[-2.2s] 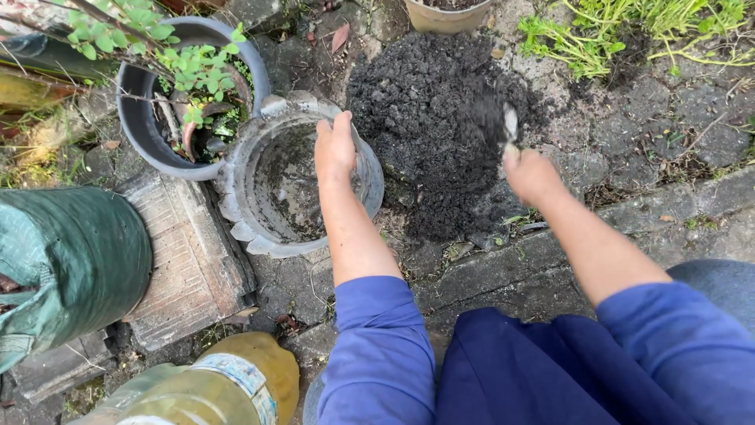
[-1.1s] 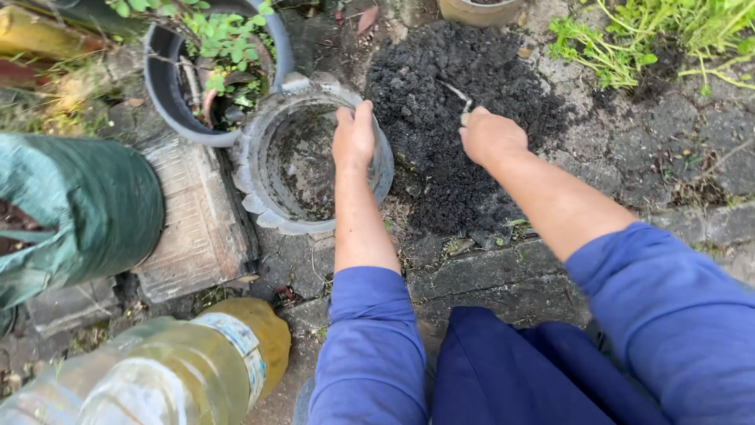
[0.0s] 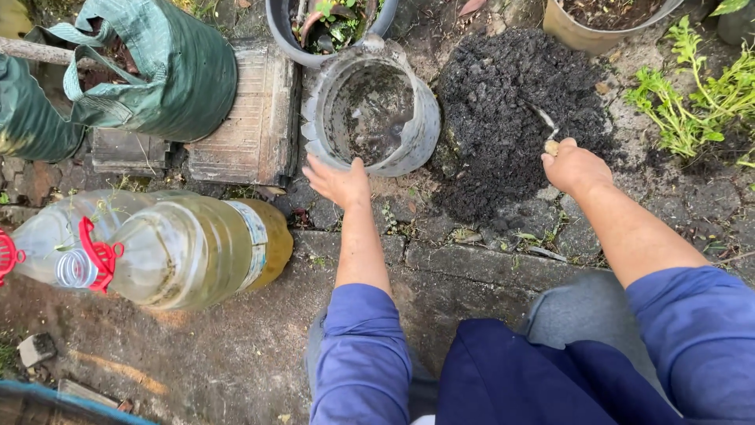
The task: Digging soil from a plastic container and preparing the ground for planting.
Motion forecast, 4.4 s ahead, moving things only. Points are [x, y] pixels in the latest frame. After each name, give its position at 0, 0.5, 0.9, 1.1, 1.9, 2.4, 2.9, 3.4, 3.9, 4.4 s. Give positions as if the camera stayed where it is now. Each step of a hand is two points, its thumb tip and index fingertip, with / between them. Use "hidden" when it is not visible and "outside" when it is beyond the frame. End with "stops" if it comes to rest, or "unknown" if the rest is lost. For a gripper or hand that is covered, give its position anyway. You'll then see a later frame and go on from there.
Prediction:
wooden-handled garden trowel: [553, 131] [508, 100] [477, 122] [482, 117] [470, 156] [470, 148] [467, 155] [510, 229] [466, 202] [484, 170]
left hand: [358, 165]/[305, 155] [371, 165]/[373, 167] [355, 174]/[335, 169] [359, 170]/[338, 164] [358, 169]/[335, 161] [357, 167]/[334, 159] stops
right hand: [549, 157]/[569, 157] [513, 129]/[536, 135] [472, 147]/[491, 148] [475, 145]/[498, 153] [470, 175]/[503, 180] [469, 174]/[496, 172] [465, 173]/[488, 169] [519, 232]/[540, 235] [471, 207]/[480, 217] [490, 180]/[502, 188]

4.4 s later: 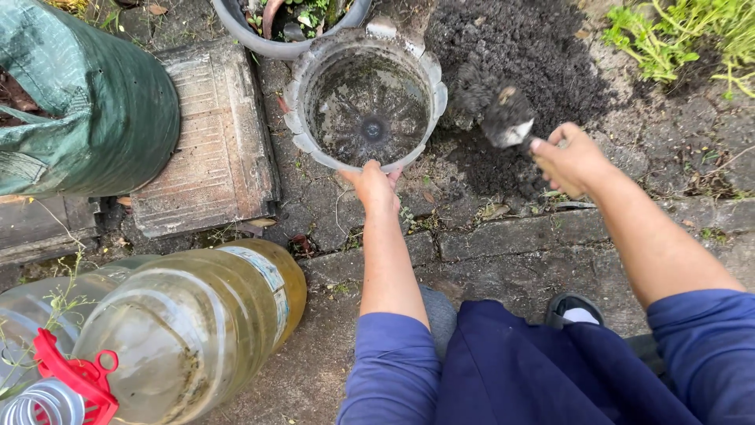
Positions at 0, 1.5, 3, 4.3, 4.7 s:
gray scalloped plastic pot: [366, 99] [366, 100] [366, 99] [355, 105] [354, 111]
wooden-handled garden trowel: [524, 138] [536, 141] [547, 47] [534, 54] [526, 59]
left hand: [374, 165]/[333, 165] [369, 166]/[335, 162] [371, 165]/[333, 164] [360, 162]/[329, 155] [358, 166]/[334, 160]
right hand: [536, 146]/[549, 152] [521, 149]/[529, 149] [539, 91]/[559, 65] [546, 98]/[545, 62] [527, 95]/[522, 94]

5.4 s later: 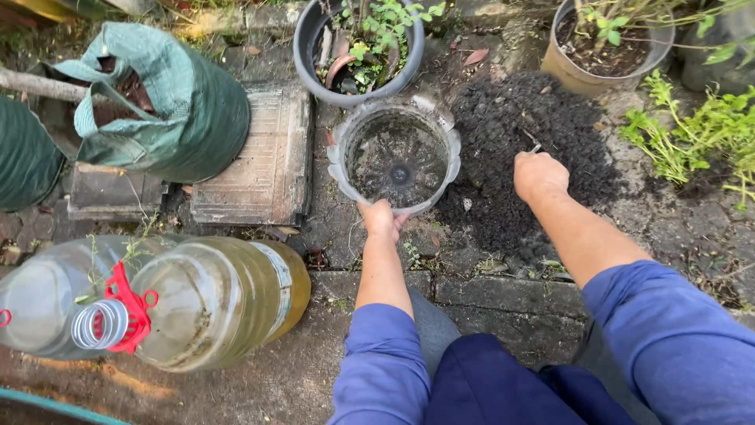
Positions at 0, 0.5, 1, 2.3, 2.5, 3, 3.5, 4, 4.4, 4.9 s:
gray scalloped plastic pot: [394, 155] [390, 154] [390, 155] [387, 155] [386, 153] [388, 150] [387, 152] [378, 146] [385, 200] [385, 200]
wooden-handled garden trowel: [536, 145] [535, 147] [513, 148] hidden hidden [503, 156] [524, 143] [521, 142] [537, 238] [537, 238]
left hand: [384, 206]/[360, 198] [379, 203]/[355, 195] [378, 203]/[356, 194] [375, 205]/[349, 198] [374, 205]/[349, 197] [377, 202]/[351, 192] [378, 202]/[352, 191] [368, 183]/[360, 184] [295, 60]/[212, 38] outside
right hand: [528, 173]/[526, 166] [537, 174]/[534, 166] [532, 172]/[533, 176] [495, 158]/[495, 159] [497, 159]/[498, 157] [505, 173]/[508, 170] [541, 166]/[541, 166] [520, 179]/[529, 156] [595, 17]/outside unknown

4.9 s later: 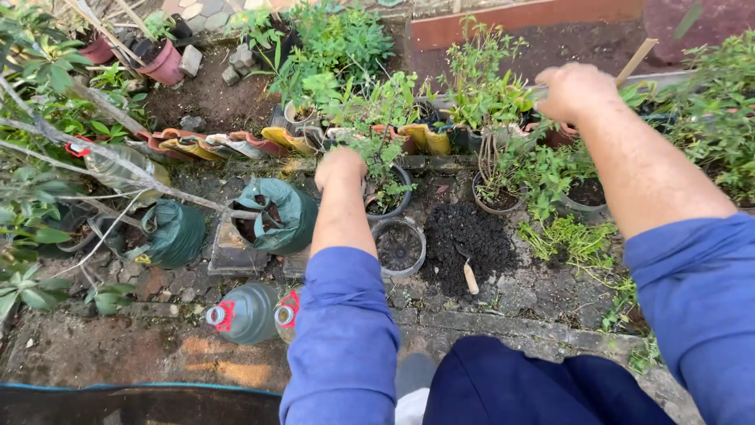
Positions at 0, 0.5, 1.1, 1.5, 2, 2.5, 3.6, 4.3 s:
left hand: [354, 162]/[343, 157] [305, 40]/[298, 27] [355, 28]/[355, 13] [393, 26]/outside [411, 36]/outside [416, 42]/outside [411, 57]/[417, 16] [422, 56]/[417, 18]
right hand: [539, 109]/[540, 81] [522, 20]/outside [480, 28]/[486, 1] outside/[476, 1] outside outside outside [448, 5]/[445, 16]

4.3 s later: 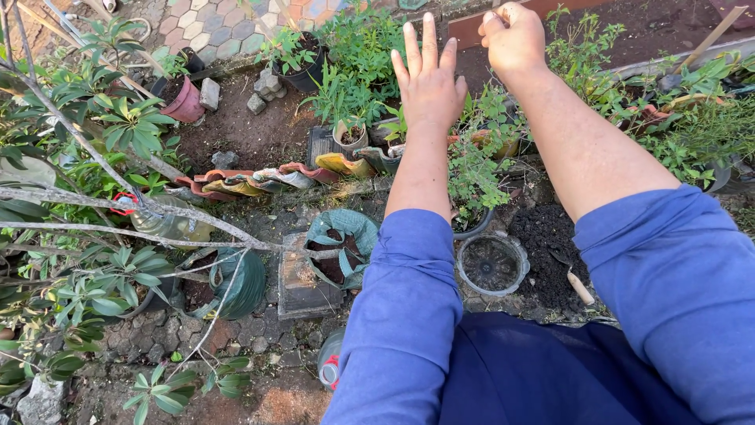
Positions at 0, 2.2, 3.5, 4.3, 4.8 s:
left hand: [460, 82]/[452, 37] [732, 192]/[736, 155] [592, 207]/[577, 184] [546, 203]/[545, 185] [543, 211]/[542, 193]
right hand: [488, 16]/[484, 29] outside [655, 208]/[656, 211] [572, 209]/[575, 210] [570, 214]/[571, 216]

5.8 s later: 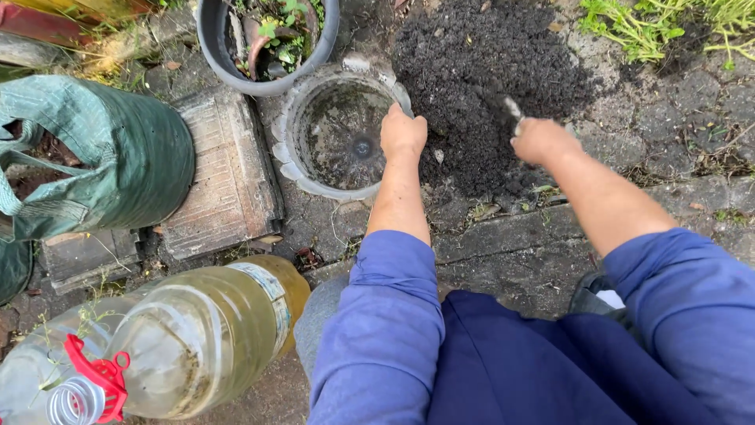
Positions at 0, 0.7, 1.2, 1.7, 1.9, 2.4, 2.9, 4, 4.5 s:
gray scalloped plastic pot: [344, 130] [347, 136] [347, 135] [351, 132] [353, 131] [351, 132] [350, 134] [353, 140] [356, 143]
wooden-handled garden trowel: [517, 118] [515, 94] [502, 103] [576, 118] [555, 133] [540, 130] [524, 109] [516, 166] [477, 183]
left hand: [418, 122]/[398, 107] [420, 124]/[401, 113] [420, 127]/[407, 115] [425, 121]/[412, 115] [428, 120]/[417, 113] [429, 121]/[412, 115] [427, 126]/[407, 115] [426, 130]/[407, 117] [426, 135]/[406, 121]
right hand: [519, 142]/[528, 131] [524, 119]/[536, 118] [507, 131]/[517, 128] [562, 128]/[568, 136] [543, 135]/[547, 141] [523, 140]/[532, 144] [518, 131]/[534, 123] [523, 164]/[534, 175] [472, 189]/[489, 181]

